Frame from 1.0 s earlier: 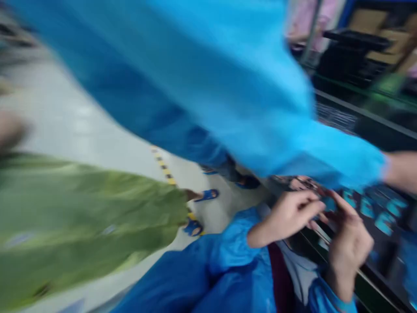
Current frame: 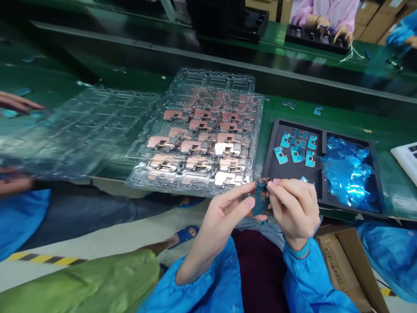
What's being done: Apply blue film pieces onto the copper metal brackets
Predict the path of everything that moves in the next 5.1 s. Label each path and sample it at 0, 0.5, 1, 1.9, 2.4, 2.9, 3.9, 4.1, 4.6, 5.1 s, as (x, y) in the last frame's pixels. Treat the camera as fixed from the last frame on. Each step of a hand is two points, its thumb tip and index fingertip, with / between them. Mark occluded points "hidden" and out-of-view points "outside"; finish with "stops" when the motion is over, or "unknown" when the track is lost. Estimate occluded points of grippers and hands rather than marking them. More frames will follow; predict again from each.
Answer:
copper bracket with blue film: (261, 197) (273, 208) (271, 206) (259, 201) (256, 202) (253, 199) (248, 175) (252, 176) (257, 183) (258, 191)
blue film piece: hidden hidden hidden hidden hidden hidden (290, 212) (324, 171) hidden hidden
left hand: (257, 196)/(258, 185) (268, 205)/(274, 196) (268, 206)/(273, 190) (254, 199)/(261, 186) (252, 198)/(257, 185) (248, 199)/(251, 182) (243, 173)/(245, 165) (250, 174)/(247, 165) (265, 183)/(259, 182) (266, 188)/(262, 189)
right hand: (274, 187)/(268, 184) (281, 184)/(275, 195) (280, 180)/(271, 190) (268, 207)/(262, 200) (265, 207)/(258, 203) (262, 213)/(255, 208) (299, 220)/(301, 229) (323, 180)/(326, 173) (264, 192)/(261, 180) (266, 197)/(264, 187)

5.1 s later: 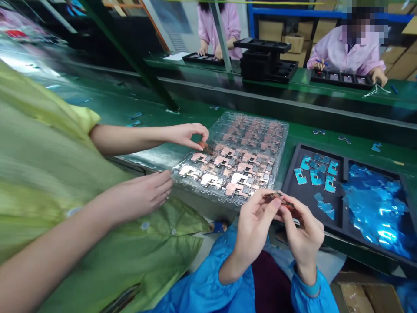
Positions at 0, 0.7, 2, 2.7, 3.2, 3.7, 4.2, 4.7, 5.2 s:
copper bracket with blue film: (279, 201) (266, 125) hidden hidden hidden hidden hidden hidden hidden
copper bracket with blue film: (377, 147) (377, 147) (377, 147) (402, 162) (410, 181) (414, 193) stops
copper bracket with blue film: (344, 139) (344, 139) (344, 139) (344, 139) (344, 139) (360, 147) (407, 182) (412, 180) (412, 180)
copper bracket with blue film: (319, 132) (319, 132) (319, 132) (319, 132) (319, 132) (319, 132) (319, 132) (341, 136) (326, 196)
left hand: (287, 197)/(283, 199) (270, 125)/(272, 124) (375, 153)/(373, 148) (394, 165)/(389, 160) (397, 174)/(397, 167) (368, 150)/(372, 148) (399, 182)/(395, 181) (361, 138)/(358, 135) (333, 206)/(330, 194)
right hand: (285, 210)/(284, 198) (310, 214)/(302, 196) (401, 228)/(401, 219) (386, 233)/(391, 228) (353, 225)/(346, 218) (353, 225)/(347, 217) (352, 224)/(348, 215) (347, 225)/(343, 219) unknown

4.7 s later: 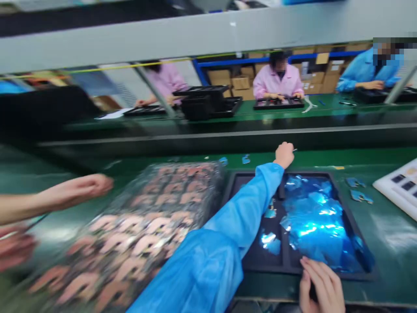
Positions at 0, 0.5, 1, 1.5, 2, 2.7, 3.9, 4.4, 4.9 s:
copper bracket with blue film: (293, 150) (268, 244) (229, 268) (222, 273) (211, 272) (187, 307) (188, 256) (191, 277) (210, 263)
blue film piece: hidden hidden hidden hidden hidden hidden outside (246, 233) hidden
left hand: (301, 152)/(298, 150) (242, 288)/(250, 256) (190, 299)/(199, 283) (192, 304)/(199, 288) outside/(181, 289) outside (118, 291)/(145, 272) (128, 297)/(151, 288) (137, 308)/(171, 276)

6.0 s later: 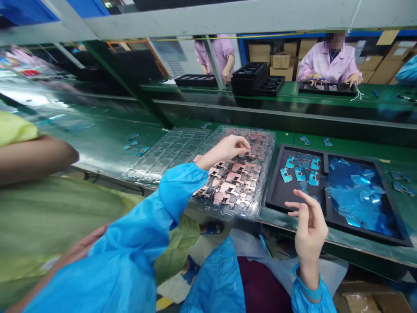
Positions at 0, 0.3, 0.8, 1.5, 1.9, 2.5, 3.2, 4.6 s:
copper bracket with blue film: (328, 142) (328, 142) (328, 142) (337, 141) (345, 138) (328, 205) (303, 206) (294, 201)
left hand: (249, 151)/(249, 151) (247, 154)/(248, 155) (249, 146)/(249, 147) (336, 146)/(331, 143) (342, 144)/(342, 138) (322, 209)/(324, 203) (298, 213)/(301, 208) (291, 195)/(291, 193)
right hand: (303, 205)/(297, 194) (303, 204)/(298, 194) (313, 202)/(307, 194) (331, 210)/(322, 200) (349, 216)/(339, 206) (328, 205)/(329, 201) (314, 201)/(305, 205) (302, 233)/(292, 227)

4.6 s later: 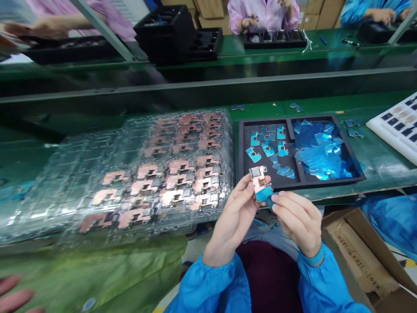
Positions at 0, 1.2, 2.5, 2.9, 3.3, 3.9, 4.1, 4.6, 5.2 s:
copper bracket with blue film: (262, 185) (264, 187) (119, 140) (170, 137) (182, 136) hidden hidden hidden hidden
blue film piece: (265, 196) (318, 165) hidden hidden hidden hidden hidden hidden hidden
left hand: (257, 180)/(258, 176) (263, 181)/(265, 181) (174, 139)/(177, 135) (184, 135)/(187, 136) (185, 138)/(191, 137) (267, 167)/(272, 164) (269, 168)/(276, 163) (269, 164)/(276, 162) (269, 163)/(277, 165)
right hand: (278, 212)/(266, 213) (312, 170)/(317, 157) (273, 189)/(269, 180) (275, 189)/(271, 184) (273, 189)/(266, 186) (285, 173)/(280, 167) (286, 172)/(279, 170) (286, 159)/(278, 150) (283, 165)/(277, 165)

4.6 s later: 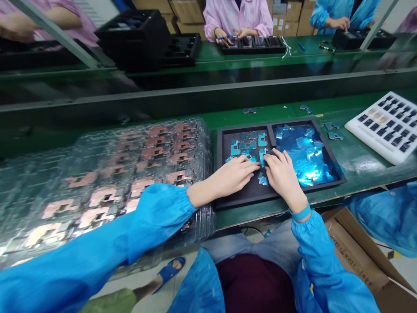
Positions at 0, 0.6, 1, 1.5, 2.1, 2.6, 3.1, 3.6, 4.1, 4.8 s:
copper bracket with blue film: (306, 109) (306, 109) (306, 109) (306, 109) (306, 109) (325, 106) (332, 94) (315, 228) (207, 240) (201, 231)
left hand: (250, 174)/(259, 171) (250, 172)/(260, 174) (257, 168)/(262, 165) (255, 172)/(260, 176) (259, 166)/(258, 165) (317, 109)/(320, 105) (328, 100)/(325, 101) (291, 211)/(289, 203) (248, 219)/(251, 210) (241, 214)/(245, 211)
right hand: (269, 167)/(261, 158) (266, 173)/(260, 173) (272, 163)/(267, 159) (273, 164)/(264, 162) (296, 179)/(285, 168) (312, 200)/(319, 191) unknown

